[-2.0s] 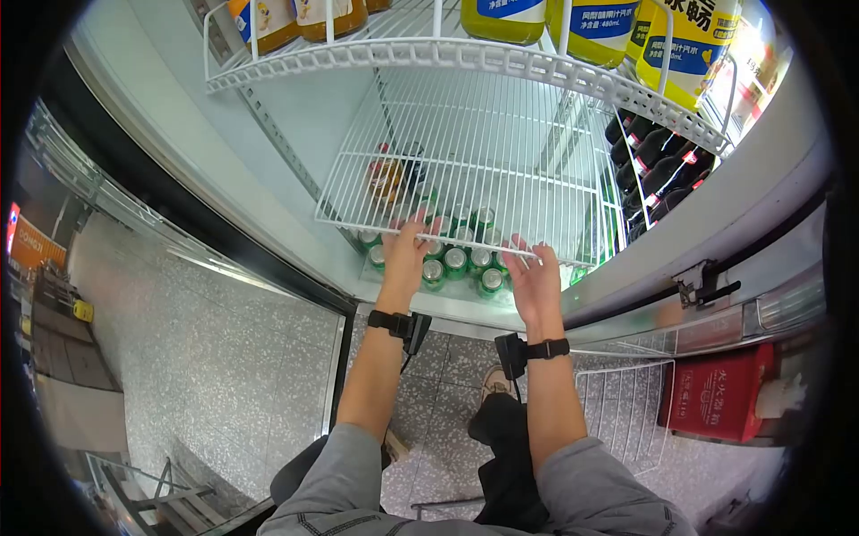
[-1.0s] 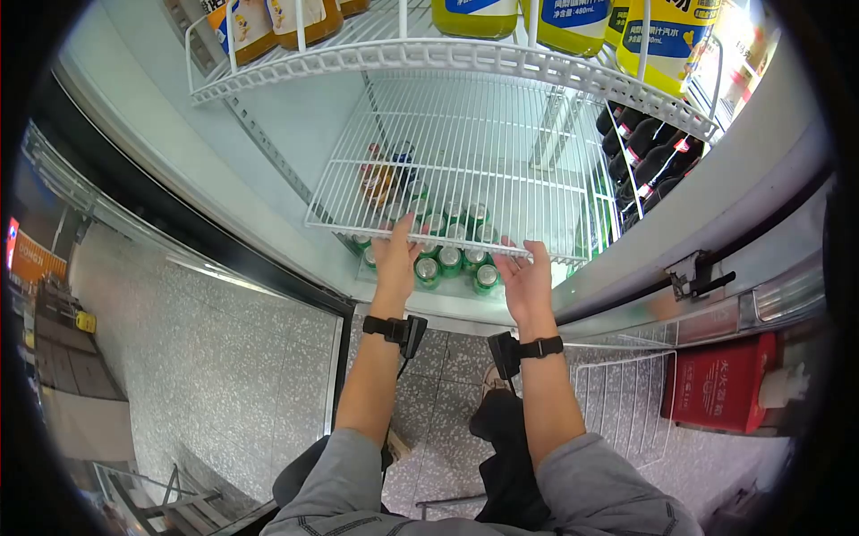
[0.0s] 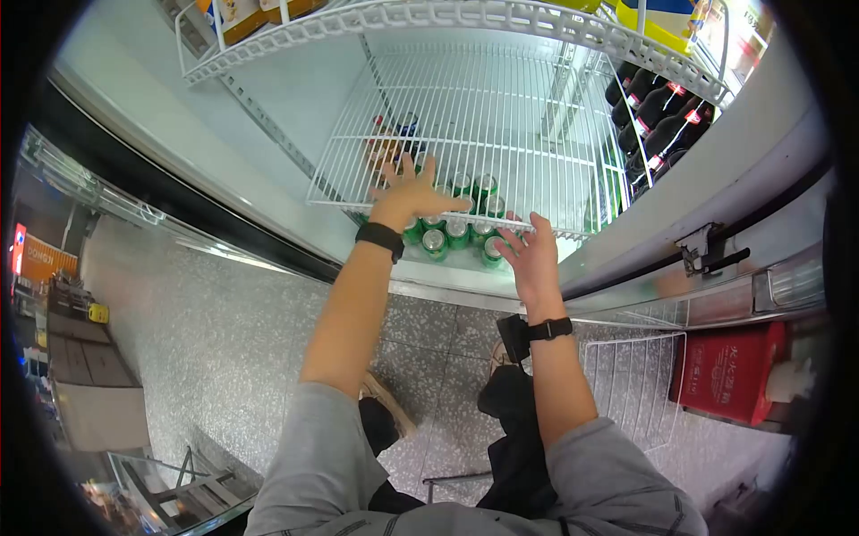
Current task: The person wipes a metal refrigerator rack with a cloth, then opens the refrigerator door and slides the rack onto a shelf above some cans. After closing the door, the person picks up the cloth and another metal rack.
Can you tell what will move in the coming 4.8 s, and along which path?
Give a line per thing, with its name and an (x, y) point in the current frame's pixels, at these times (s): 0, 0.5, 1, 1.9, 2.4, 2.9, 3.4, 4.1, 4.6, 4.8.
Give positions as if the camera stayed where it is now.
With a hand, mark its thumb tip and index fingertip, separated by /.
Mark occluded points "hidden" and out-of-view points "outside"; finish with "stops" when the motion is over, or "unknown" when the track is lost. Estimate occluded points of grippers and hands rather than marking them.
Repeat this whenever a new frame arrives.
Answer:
white wire fridge shelf: (470, 139) (470, 140) (478, 162) stops
glass fridge door with blue sticker: (758, 279) (758, 279) (758, 279) (809, 318) (804, 383) hidden hidden hidden (754, 467) (727, 454)
left hand: (463, 207)/(423, 157) (462, 205)/(425, 157) (446, 179)/(424, 166) (429, 204)/(421, 193) (401, 356)/(399, 345) (449, 439)/(447, 432) (470, 464)/(470, 458) (466, 484)/(463, 478) (547, 411)/(543, 405) (566, 345)/(560, 332)

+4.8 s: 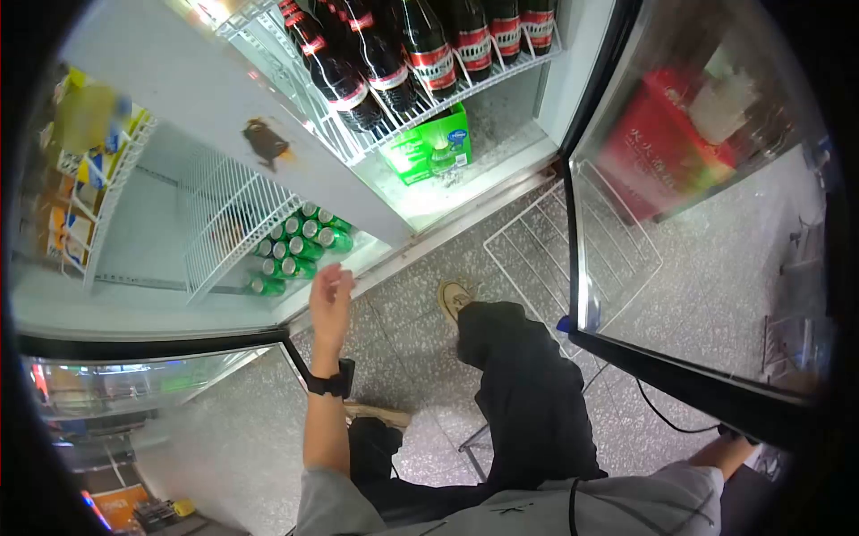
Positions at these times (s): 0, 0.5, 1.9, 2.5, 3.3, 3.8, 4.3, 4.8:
glass fridge door with blue sticker: (698, 234) (667, 233) (654, 218) (117, 506) hidden hidden hidden hidden
blue cloth: (566, 324) (566, 324) (566, 324) (566, 324) (566, 324) (581, 319) (554, 312) (385, 387)
left hand: (346, 276)/(342, 269) (348, 211)/(330, 204) (264, 324)/(246, 315) (245, 357)/(231, 342) (264, 406)/(250, 386) (303, 394)/(288, 378) (436, 369)/(407, 326) (370, 403)/(362, 377)
right hand: (802, 355)/(799, 332) (718, 322)/(711, 314) (805, 364)/(800, 352) (266, 213)/(256, 181) (580, 336)/(585, 333) (569, 337)/(574, 326) (583, 312)/(569, 317) (592, 318)/(592, 315)

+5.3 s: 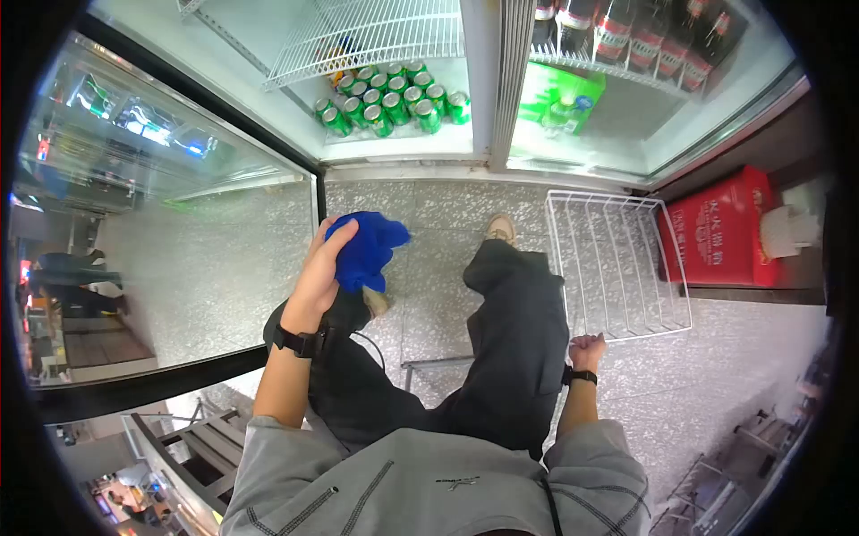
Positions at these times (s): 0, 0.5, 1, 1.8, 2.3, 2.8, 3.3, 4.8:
blue cloth: (365, 249) (336, 351) (333, 420) (390, 461) (319, 451) (326, 421) (328, 398) (284, 396)
white wire divider rack: (617, 265) (645, 289) (684, 325) (554, 350) (388, 243) (394, 196) (405, 207) (345, 273)
left hand: (353, 225)/(360, 218) (348, 328)/(361, 325) (327, 406)/(360, 369) (384, 429)/(388, 441) (304, 425)/(318, 424) (307, 385)/(318, 390) (302, 358)/(315, 370) (249, 359)/(243, 274)
right hand: (602, 332)/(594, 340) (772, 303)/(753, 289) unknown

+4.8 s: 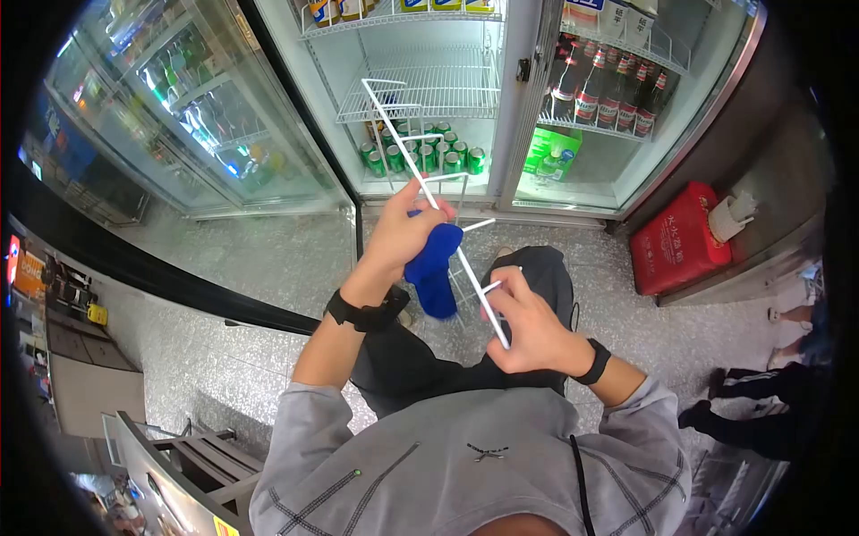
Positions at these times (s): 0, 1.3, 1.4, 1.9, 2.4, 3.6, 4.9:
blue cloth: (434, 268) (384, 320) (374, 327) (358, 352) (373, 325) (390, 272) (390, 189)
white wire divider rack: (443, 228) (413, 233) (397, 231) (371, 187) (368, 141) (384, 129) (395, 114)
left hand: (443, 215)/(436, 178) (400, 292)/(395, 233) (387, 302)/(374, 239) (371, 326)/(329, 267) (379, 291)/(352, 258) (391, 231)/(383, 226) (383, 159)/(380, 164)
right hand: (499, 338)/(490, 313) (437, 260)/(437, 265) (443, 245)/(442, 247) (452, 180)/(475, 167) (446, 144)/(483, 112) (448, 127)/(479, 101) (448, 95)/(463, 88)

